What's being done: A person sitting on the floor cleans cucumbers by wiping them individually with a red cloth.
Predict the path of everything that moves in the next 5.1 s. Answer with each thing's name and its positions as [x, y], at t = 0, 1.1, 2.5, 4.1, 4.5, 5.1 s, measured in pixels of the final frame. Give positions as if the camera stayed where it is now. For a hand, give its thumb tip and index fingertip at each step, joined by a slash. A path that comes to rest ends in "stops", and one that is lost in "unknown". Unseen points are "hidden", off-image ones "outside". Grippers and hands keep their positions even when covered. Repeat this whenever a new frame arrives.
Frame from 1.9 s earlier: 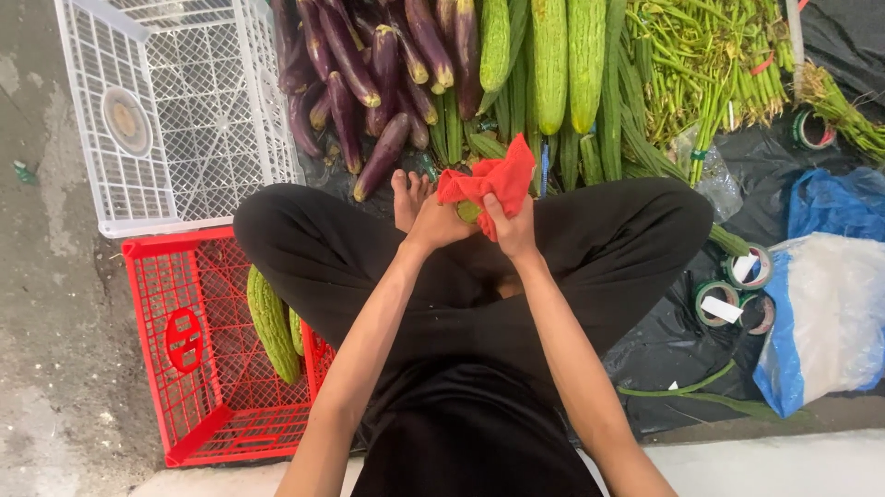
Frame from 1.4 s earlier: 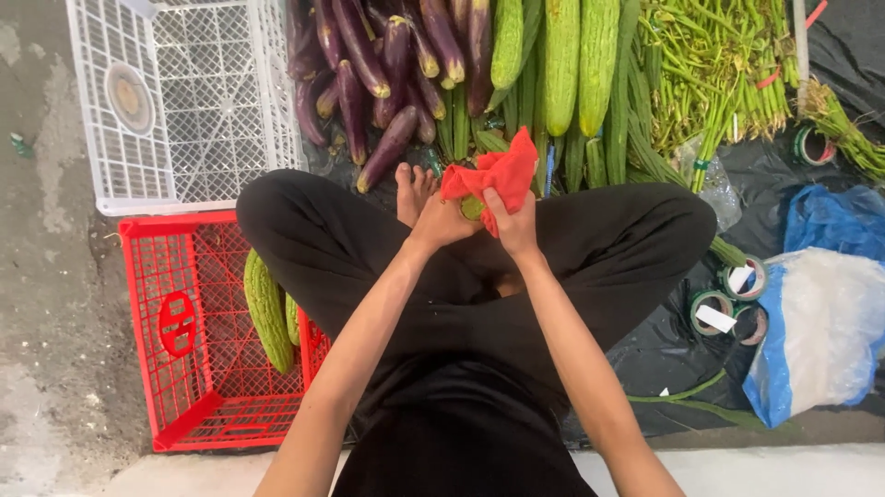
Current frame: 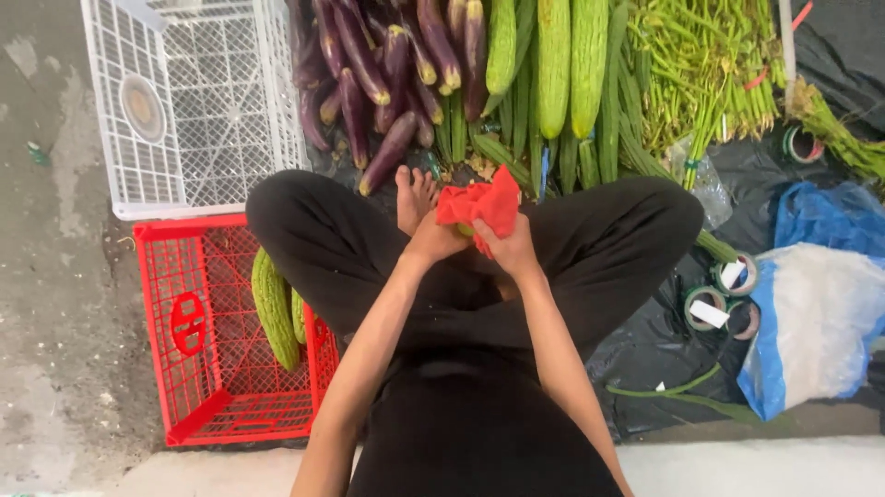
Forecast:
light green ridged cucumber: [465, 229] [470, 223] [462, 202] [447, 217] [473, 203] [466, 208]
red cloth: [484, 204] [489, 205] [473, 186] [488, 150] [516, 158] [518, 160]
left hand: [412, 160]/[418, 157] [492, 232]/[479, 194] [476, 216]/[463, 191] [428, 175]/[426, 166] [441, 198]/[458, 181] [418, 184]/[449, 178]
right hand: [476, 218]/[485, 239] [479, 215]/[492, 219] [464, 186]/[467, 159] [434, 222]/[442, 177] [511, 153]/[518, 144] [490, 182]/[485, 164]

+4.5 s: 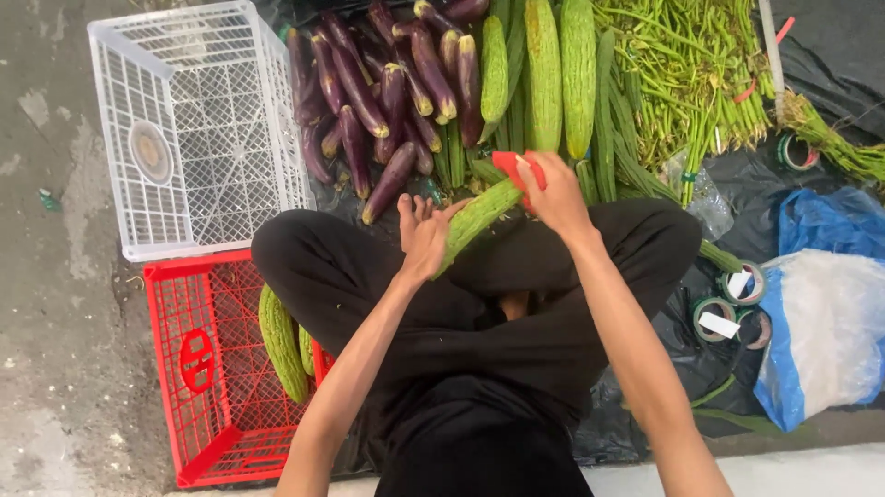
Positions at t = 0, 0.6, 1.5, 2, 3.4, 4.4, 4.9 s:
light green ridged cucumber: [477, 217] [470, 222] [473, 248] [471, 246] [481, 244] stops
red cloth: [517, 173] [519, 175] [514, 186] [505, 190] [529, 193] [513, 198] [523, 193]
left hand: [445, 214]/[462, 196] [423, 201]/[453, 194] [494, 245]/[485, 258] [490, 253]/[479, 235] [498, 257]/[478, 249] [492, 248]/[481, 228] [492, 249]/[481, 226]
right hand: [512, 168]/[518, 159] [493, 197]/[488, 180] [490, 206]/[520, 160] [490, 196]/[507, 170] [529, 174]/[524, 191] [493, 207]/[513, 174] [522, 175]/[520, 196]

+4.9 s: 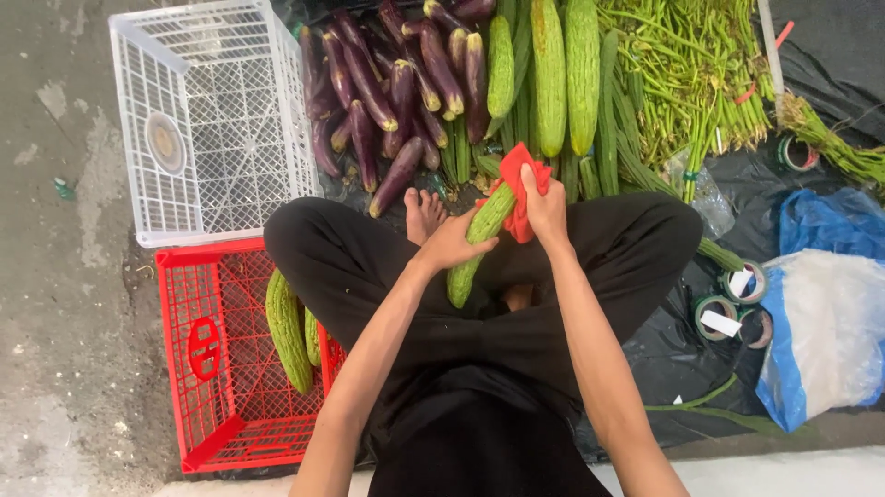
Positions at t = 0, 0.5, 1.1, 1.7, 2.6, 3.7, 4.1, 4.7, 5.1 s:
red cloth: [523, 185] [517, 189] [516, 193] [503, 192] [512, 192] [513, 195] [506, 193] [521, 194] [524, 193]
left hand: [492, 241]/[482, 218] [496, 238]/[478, 218] [497, 239]/[474, 217] [491, 236]/[473, 219] [484, 217]/[492, 221] [463, 204]/[491, 215] [459, 206]/[487, 215] [465, 211]/[498, 214] [509, 231]/[504, 215]
right hand: [522, 167]/[520, 188] [502, 184]/[515, 175] [498, 189]/[513, 185] [478, 220]/[514, 165] [504, 190]/[514, 171] [514, 181]/[519, 192] [483, 205]/[507, 172] [531, 169]/[523, 193] [537, 170]/[519, 172]

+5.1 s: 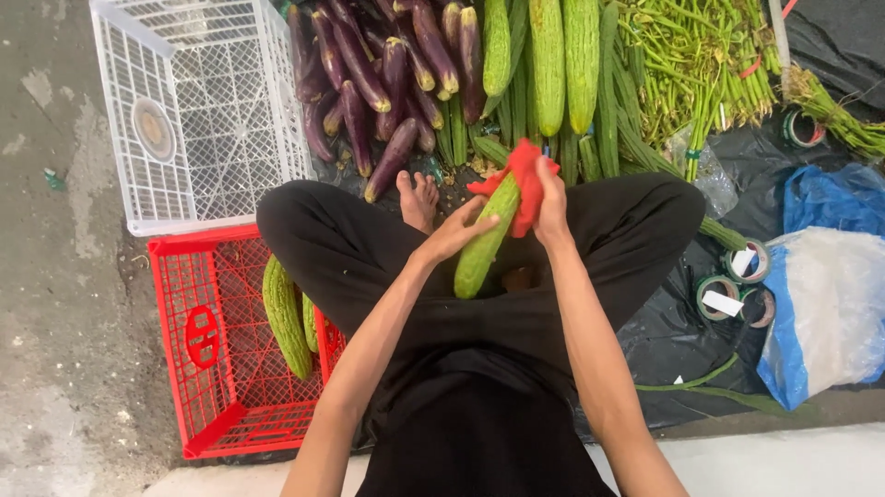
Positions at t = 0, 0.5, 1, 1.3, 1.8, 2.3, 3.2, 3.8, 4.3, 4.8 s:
red cloth: [521, 182] [511, 184] [512, 184] [523, 182] [516, 185] [527, 187] [496, 180] [499, 183] stops
left hand: [507, 221]/[501, 204] [502, 246]/[501, 214] [506, 248]/[504, 205] [514, 254]/[508, 205] [508, 250]/[504, 210] [507, 244]/[502, 207] [501, 232]/[493, 218] [503, 235]/[496, 215] [502, 237]/[497, 219] [503, 236]/[496, 224]
right hand: [535, 158]/[517, 160] [504, 170]/[510, 180] [506, 169]/[512, 179] [532, 152]/[520, 176] [512, 169]/[516, 178] [557, 144]/[521, 158] [475, 204]/[499, 151] [484, 213]/[502, 155] [476, 210]/[495, 168] [491, 181]/[502, 178]

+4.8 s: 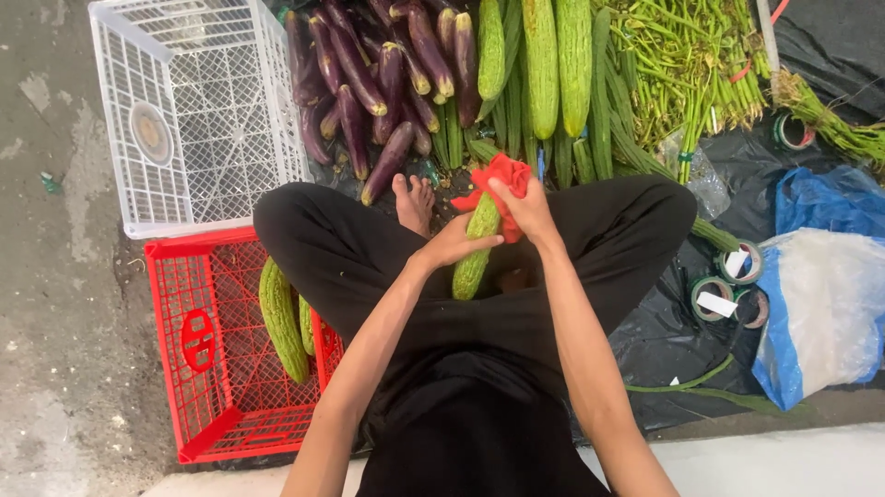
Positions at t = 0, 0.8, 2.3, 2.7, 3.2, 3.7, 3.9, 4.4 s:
light green ridged cucumber: [477, 240] [482, 237] [477, 221] [477, 211] [474, 184] [456, 187] [462, 195] hidden
red cloth: [501, 186] [509, 189] [537, 180] [506, 198] [467, 201] [568, 144] [539, 138] [478, 222]
left hand: [501, 239]/[493, 227] [502, 242]/[496, 227] [490, 220]/[482, 223] [494, 245]/[482, 206] [491, 242]/[473, 202] [483, 212]/[463, 176] [493, 220]/[472, 184] [419, 193]/[434, 181]
right hand: [489, 185]/[499, 182] [507, 168]/[505, 183] [576, 154]/[565, 138] [529, 167]/[529, 168] [452, 191]/[460, 162] [555, 117]/[608, 118] [505, 143]/[542, 114] [450, 226]/[459, 198]

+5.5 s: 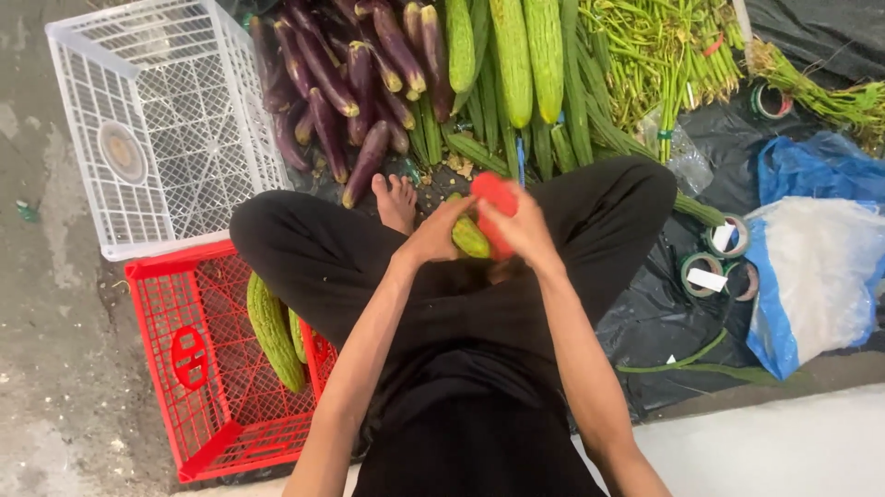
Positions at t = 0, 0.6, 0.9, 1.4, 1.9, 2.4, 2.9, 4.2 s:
light green ridged cucumber: [469, 235] [445, 210] [463, 219] [455, 205] [456, 211] [458, 218] stops
red cloth: [494, 207] [442, 229] [459, 239] [449, 230] [460, 223] [467, 227] [463, 224] [479, 189]
left hand: [471, 259]/[479, 196] [449, 219]/[447, 181] [473, 254]/[486, 203] [409, 193]/[422, 172] [455, 219]/[454, 188] [478, 251]/[480, 198] [472, 256]/[479, 205] [470, 237]/[468, 200]
right hand: [476, 202]/[490, 190] [448, 249]/[451, 227] [472, 261]/[472, 227] [460, 216]/[471, 217] [449, 218]/[473, 202] [467, 211]/[478, 208] [474, 224]/[485, 221] [455, 191]/[480, 176]

